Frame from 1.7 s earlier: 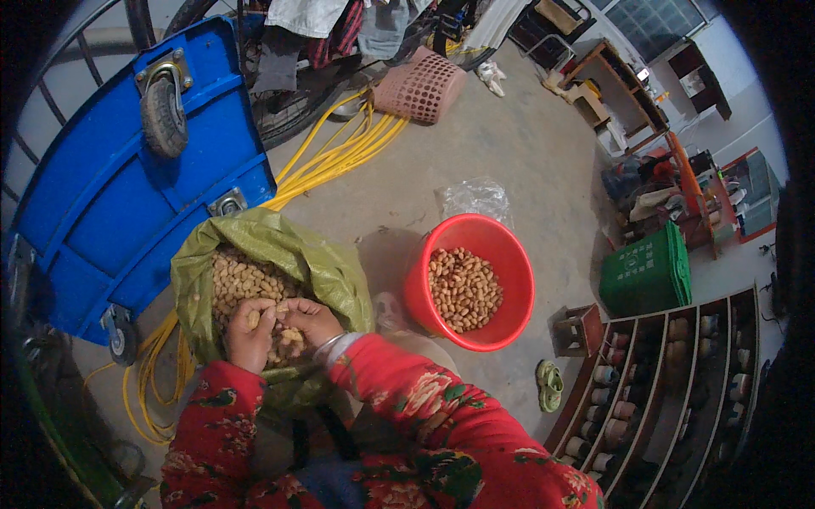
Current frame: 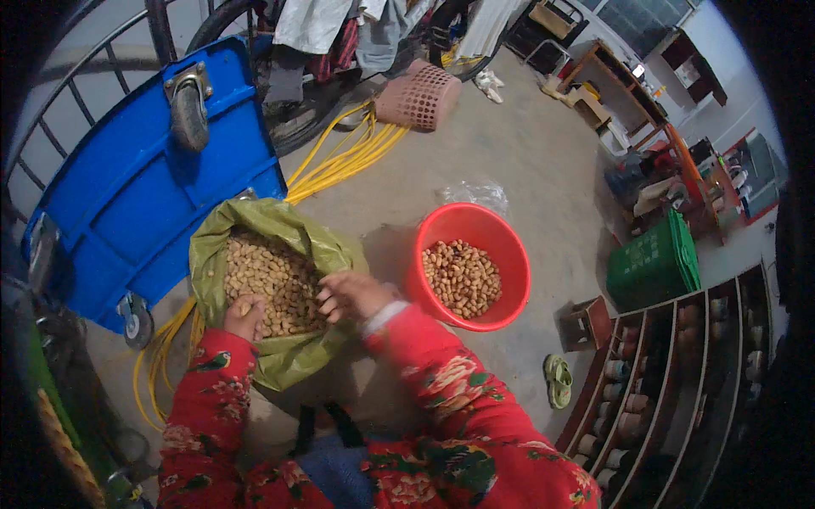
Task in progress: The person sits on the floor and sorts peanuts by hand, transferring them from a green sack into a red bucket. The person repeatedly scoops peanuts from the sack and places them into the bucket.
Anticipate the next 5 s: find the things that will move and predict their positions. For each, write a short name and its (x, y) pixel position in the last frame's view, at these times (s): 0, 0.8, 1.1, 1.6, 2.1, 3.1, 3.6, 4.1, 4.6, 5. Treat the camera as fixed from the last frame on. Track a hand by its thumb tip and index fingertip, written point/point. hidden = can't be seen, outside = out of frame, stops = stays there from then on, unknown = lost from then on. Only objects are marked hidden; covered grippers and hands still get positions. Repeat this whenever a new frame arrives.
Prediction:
left hand: (261, 302)/(261, 299) (280, 295)/(278, 259) (249, 287)/(242, 251) (242, 281)/(234, 254) (277, 341)/(275, 313) (318, 342)/(321, 320) (324, 343)/(330, 324) (325, 346)/(330, 330) (269, 304)/(269, 293) (227, 272)/(225, 267)
right hand: (345, 277)/(337, 277) (303, 273)/(290, 280) (316, 294)/(310, 289) (327, 296)/(315, 298) (329, 347)/(321, 342) (308, 358)/(307, 355) (312, 365)/(311, 362) (308, 366)/(306, 364) (324, 356)/(322, 357) (313, 339)/(309, 337)

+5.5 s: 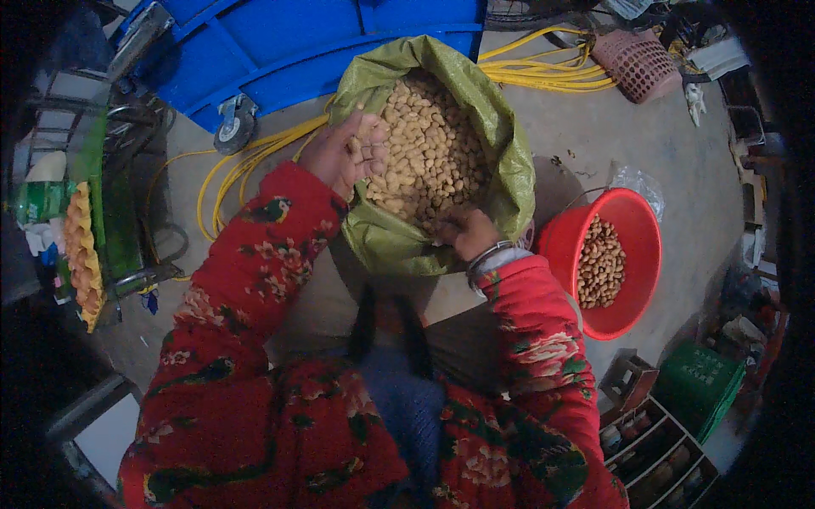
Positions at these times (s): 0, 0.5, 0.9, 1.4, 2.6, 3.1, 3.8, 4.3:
handful of peanuts: hidden hidden hidden hidden (450, 188) (457, 188) (469, 187) (645, 270)
left hand: (358, 116)/(371, 119) (381, 129)/(387, 120) (398, 165)/(400, 144) (409, 145)/(404, 151) (403, 163)/(401, 154) (378, 102)/(385, 96) (384, 162)/(388, 131) (423, 216)/(446, 202)
right hand: (439, 226)/(438, 224) (442, 218)/(441, 218) (446, 215)/(444, 211) (451, 217)/(449, 209) (456, 167)/(449, 168) (420, 183)/(419, 171) (486, 163)/(465, 161) (665, 266)/(654, 245)

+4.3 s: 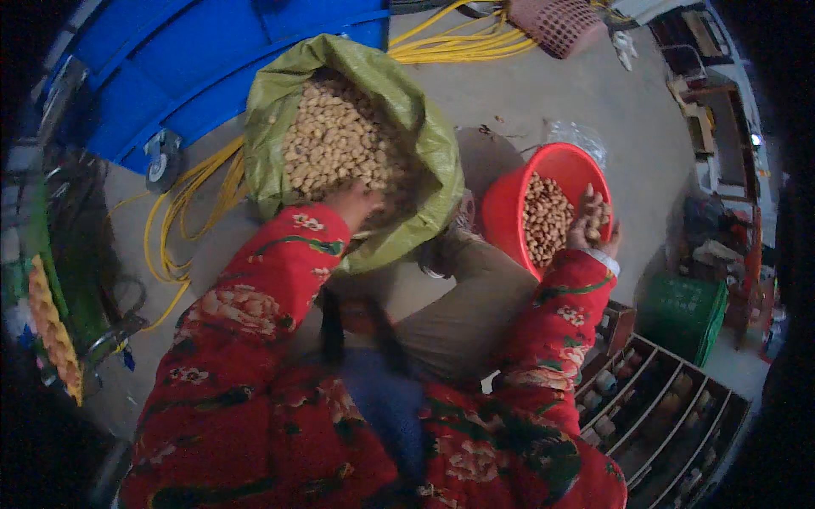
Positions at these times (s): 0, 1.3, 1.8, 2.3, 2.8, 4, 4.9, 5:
left hand: (356, 213)/(376, 194) (315, 135)/(312, 108) (300, 145)/(302, 130) (307, 222)/(309, 195) (312, 220)/(319, 201) (352, 227)/(354, 193) (360, 131)/(348, 116) (344, 119)/(329, 103)
right hand: (614, 211)/(599, 193) (392, 166)/(387, 157) (378, 210)/(374, 204) (338, 226)/(332, 217) (342, 228)/(336, 219) (370, 179)/(362, 174) (421, 186)/(409, 189) (410, 201)/(402, 200)

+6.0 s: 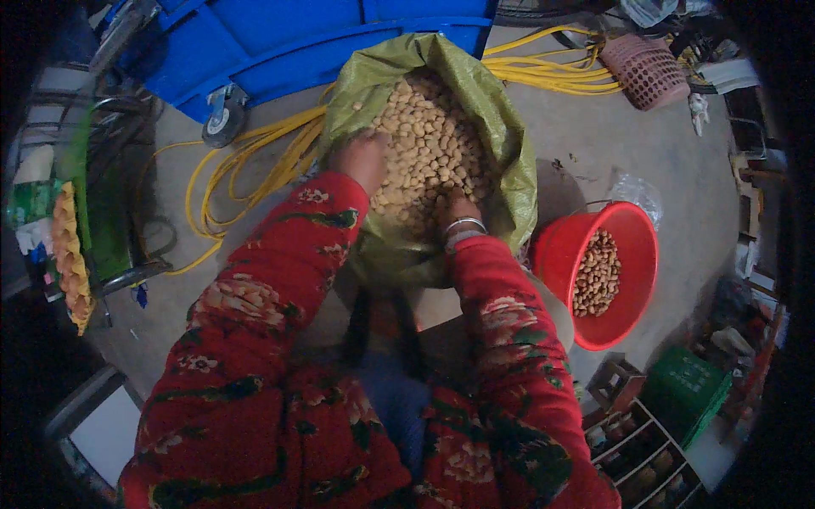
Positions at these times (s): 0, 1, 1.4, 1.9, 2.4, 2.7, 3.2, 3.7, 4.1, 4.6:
left hand: (377, 154)/(384, 142) (382, 158)/(390, 151) (393, 160)/(402, 139) (395, 153)/(406, 136) (425, 162)/(426, 142) (416, 127)/(413, 132) (455, 157)/(446, 147) (417, 125)/(415, 130) (417, 180)/(410, 171) (409, 115)/(414, 131)
right hand: (436, 203)/(445, 194) (487, 206)/(479, 203) (482, 213)/(476, 205) (473, 217)/(467, 206) (465, 221)/(456, 214) (461, 219)/(454, 210) (464, 220)/(456, 212) (472, 205)/(470, 205) (484, 199)/(481, 198) (490, 203)/(486, 198)

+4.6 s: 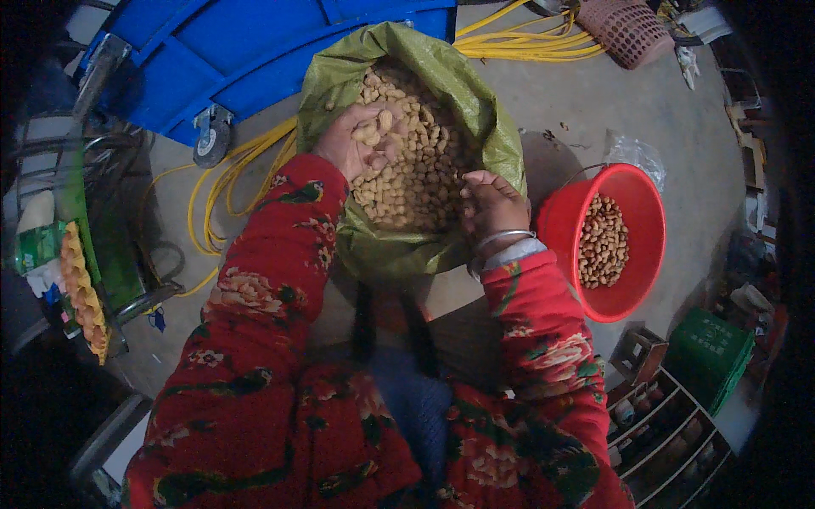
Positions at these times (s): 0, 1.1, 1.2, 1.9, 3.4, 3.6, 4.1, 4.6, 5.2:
handful of peanuts: hidden hidden hidden (412, 177) (430, 166) (430, 158) (428, 162) (422, 188) (422, 196)
left hand: (377, 107)/(384, 122) (399, 165)/(386, 160) (400, 170)/(387, 164) (320, 169)/(331, 146) (422, 149)/(424, 139) (418, 146)/(417, 143) (423, 151)/(423, 156) (412, 141)/(413, 138) (424, 151)/(428, 146)
right hand: (473, 182)/(468, 178) (415, 199)/(422, 193) (415, 202)/(421, 195) (411, 176)/(411, 180) (431, 149)/(425, 159) (431, 142)/(430, 142) (440, 144)/(430, 148) (434, 148)/(412, 161) (433, 146)/(403, 160)

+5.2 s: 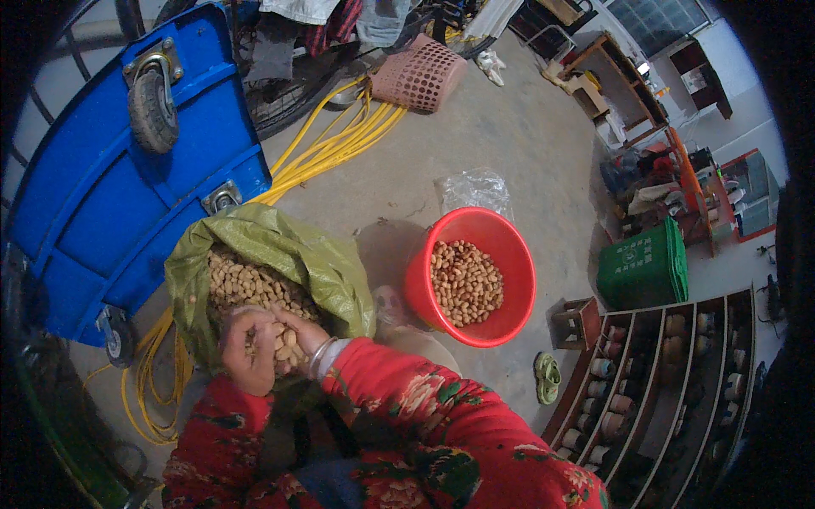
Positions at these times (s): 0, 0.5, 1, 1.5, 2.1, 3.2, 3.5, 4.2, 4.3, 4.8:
handful of peanuts: (287, 347) (306, 325) (497, 288) hidden hidden hidden hidden hidden hidden hidden
handful of peanuts: hidden hidden hidden hidden hidden (229, 306) (231, 319) (245, 315) (244, 309) hidden
left hand: (263, 326)/(264, 319) (238, 314)/(237, 303) (234, 343)/(231, 328) (258, 353)/(245, 329) (275, 364)/(265, 326) (245, 310)/(234, 291) (239, 305)/(240, 295) (229, 307)/(238, 282) (235, 314)/(236, 281) (239, 314)/(224, 280)
right hand: (275, 306)/(260, 327) (304, 291)/(288, 303) (505, 267)/(489, 262) (293, 345)/(294, 320) (296, 346)/(305, 313) (283, 320)/(278, 304) (285, 318)/(278, 305) (300, 306)/(284, 290) (303, 314)/(285, 290) (302, 321)/(297, 287)

